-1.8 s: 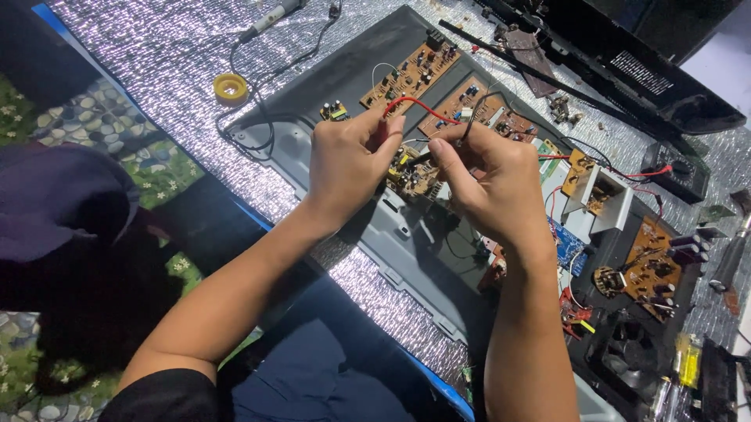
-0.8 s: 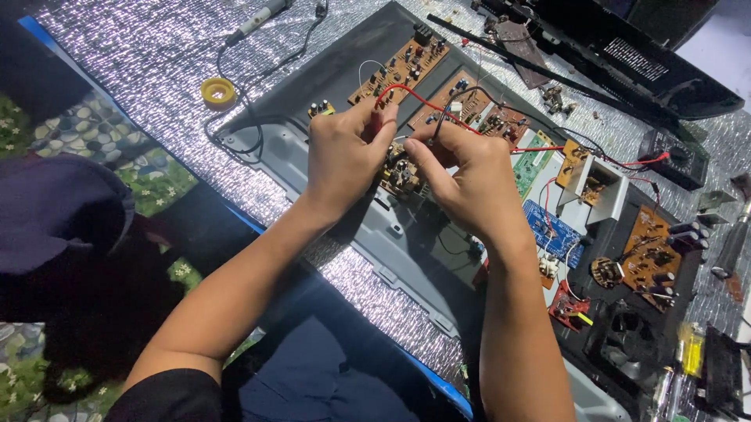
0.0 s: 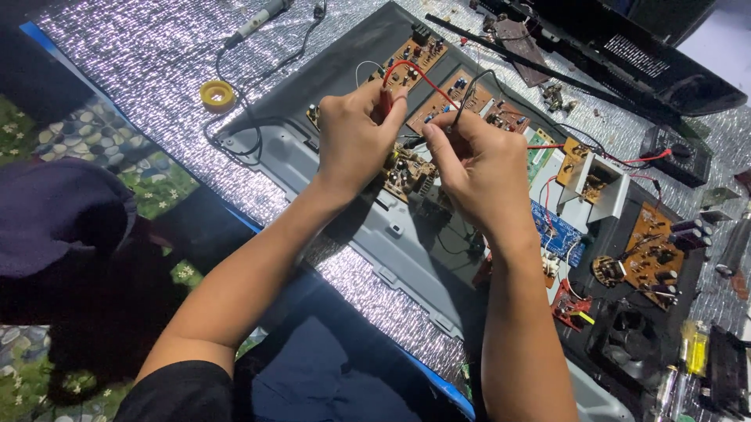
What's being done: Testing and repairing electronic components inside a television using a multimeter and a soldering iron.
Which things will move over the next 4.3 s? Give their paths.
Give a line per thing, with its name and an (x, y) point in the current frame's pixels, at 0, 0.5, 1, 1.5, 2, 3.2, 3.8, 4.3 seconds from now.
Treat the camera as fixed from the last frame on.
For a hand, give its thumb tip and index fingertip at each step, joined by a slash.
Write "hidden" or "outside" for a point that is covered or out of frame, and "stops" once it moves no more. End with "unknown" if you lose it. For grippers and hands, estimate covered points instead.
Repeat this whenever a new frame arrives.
left hand: (403, 92)/(387, 124) (411, 98)/(395, 129) (408, 97)/(395, 129) (408, 93)/(396, 127) (410, 101)/(395, 131) stops
right hand: (428, 128)/(428, 138) (425, 131)/(421, 132) (424, 130)/(420, 131) (425, 131)/(419, 134) (423, 131)/(419, 133) (428, 134)/(423, 132) (426, 129)/(420, 126) (424, 132)/(419, 125)

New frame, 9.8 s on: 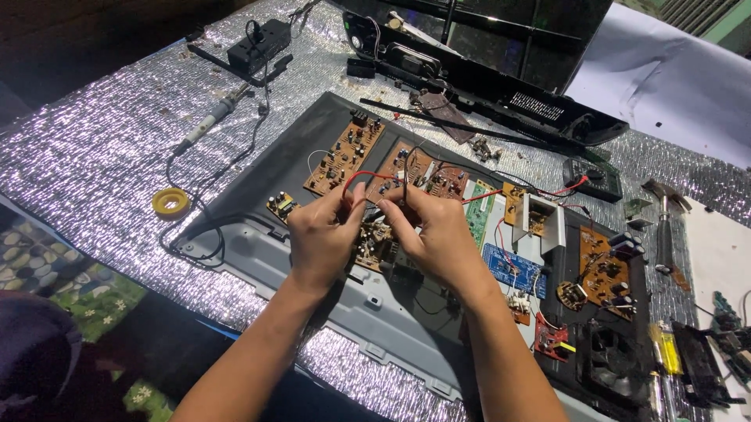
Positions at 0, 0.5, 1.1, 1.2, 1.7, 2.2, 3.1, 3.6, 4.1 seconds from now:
red multimeter probe: (347, 200) (347, 202) (347, 203) (348, 203) (346, 202) (348, 203) (351, 189) (344, 197) (337, 169)
black multimeter probe: (401, 204) (400, 204) (401, 204) (401, 204) hidden hidden (431, 196) stops
left hand: (363, 187)/(358, 214) (362, 186)/(358, 215) (361, 187)/(358, 215) (361, 187)/(358, 215) (365, 188)/(360, 213) (366, 185)/(357, 216) (375, 177)/(363, 205) (365, 187)/(362, 214) (361, 169)/(347, 187)
right hand: (386, 207)/(378, 205) (386, 207)/(378, 202) (386, 207)/(377, 203) (387, 206)/(378, 203) (384, 205)/(377, 204) (387, 205)/(377, 203) (429, 188)/(425, 192) (434, 191)/(429, 194) (434, 186)/(431, 187)

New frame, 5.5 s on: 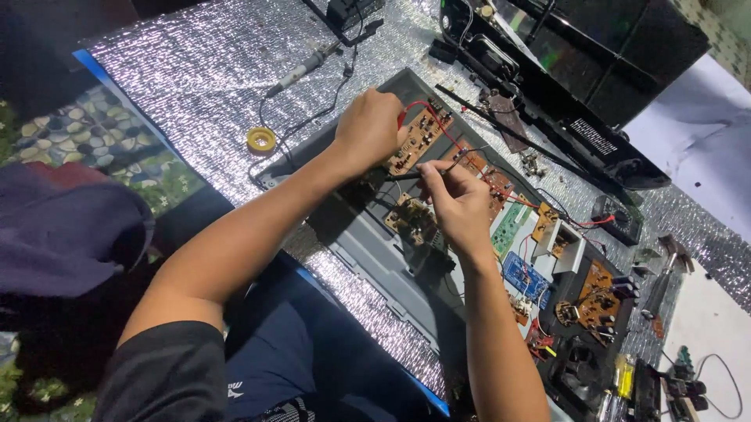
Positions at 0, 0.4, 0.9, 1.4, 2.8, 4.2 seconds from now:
red multimeter probe: (400, 118) (417, 119) (412, 111) (395, 119) (395, 122) (392, 125)
black multimeter probe: (420, 175) (414, 172) (417, 171) (409, 173) (400, 172) (408, 176)
left hand: (403, 131)/(391, 133) (424, 124)/(407, 139) (430, 115)/(402, 129) (400, 123)/(380, 132) (396, 124)/(382, 137) (387, 131)/(374, 145)
right hand: (427, 167)/(419, 167) (423, 164)/(415, 164) (426, 163)/(418, 165) (417, 165)/(411, 164) (409, 163)/(405, 162) (419, 170)/(413, 168)

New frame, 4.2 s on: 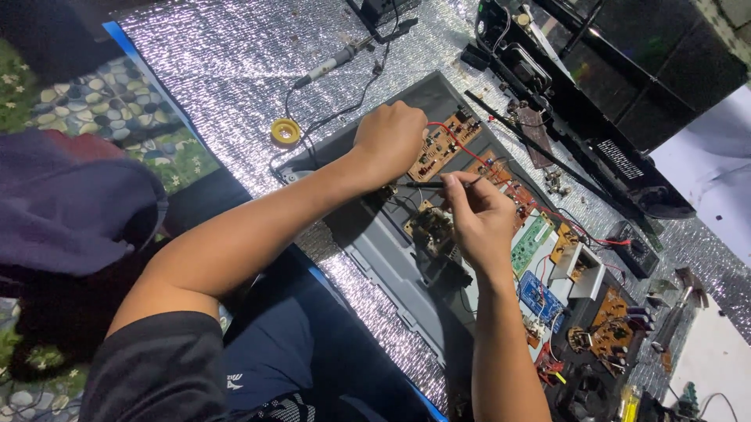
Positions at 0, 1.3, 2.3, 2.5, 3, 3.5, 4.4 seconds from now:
red multimeter probe: (422, 129) (425, 103) (421, 117) (421, 116) (419, 116) (421, 117) (439, 133)
black multimeter probe: (437, 184) (469, 177) (448, 171) (446, 171) (445, 169) (444, 170) (472, 176)
left hand: (417, 134)/(402, 148) (431, 106)/(422, 117) (433, 121)/(420, 137) (432, 120)/(419, 137) (431, 119)/(417, 137) (430, 121)/(419, 138) (459, 132)/(437, 152)
right hand: (449, 179)/(442, 176) (483, 173)/(480, 171) (458, 165)/(453, 165) (456, 166)/(451, 165) (456, 164)/(452, 163) (456, 162)/(452, 162) (497, 164)/(479, 169)

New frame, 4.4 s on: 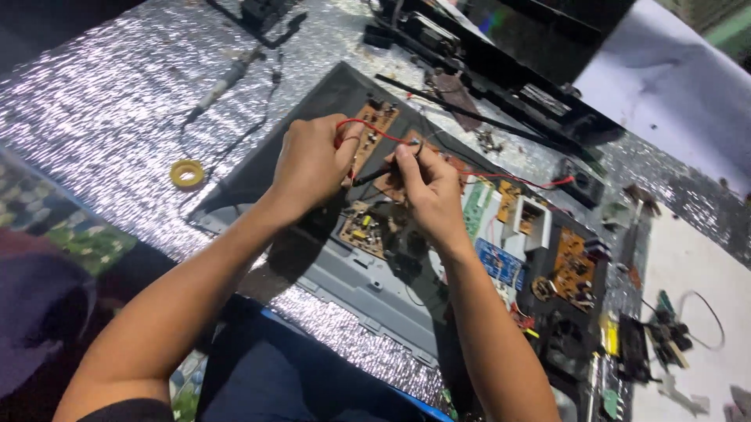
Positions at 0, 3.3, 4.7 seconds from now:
red multimeter probe: (339, 134) hidden (566, 219)
grey soldering iron: (223, 84) (223, 84) (236, 93)
left hand: (358, 128)/(344, 153) (306, 364)/(303, 378) (280, 355)/(254, 389)
right hand: (401, 150)/(387, 160) (583, 173)/(604, 152) (224, 113)/(208, 109)

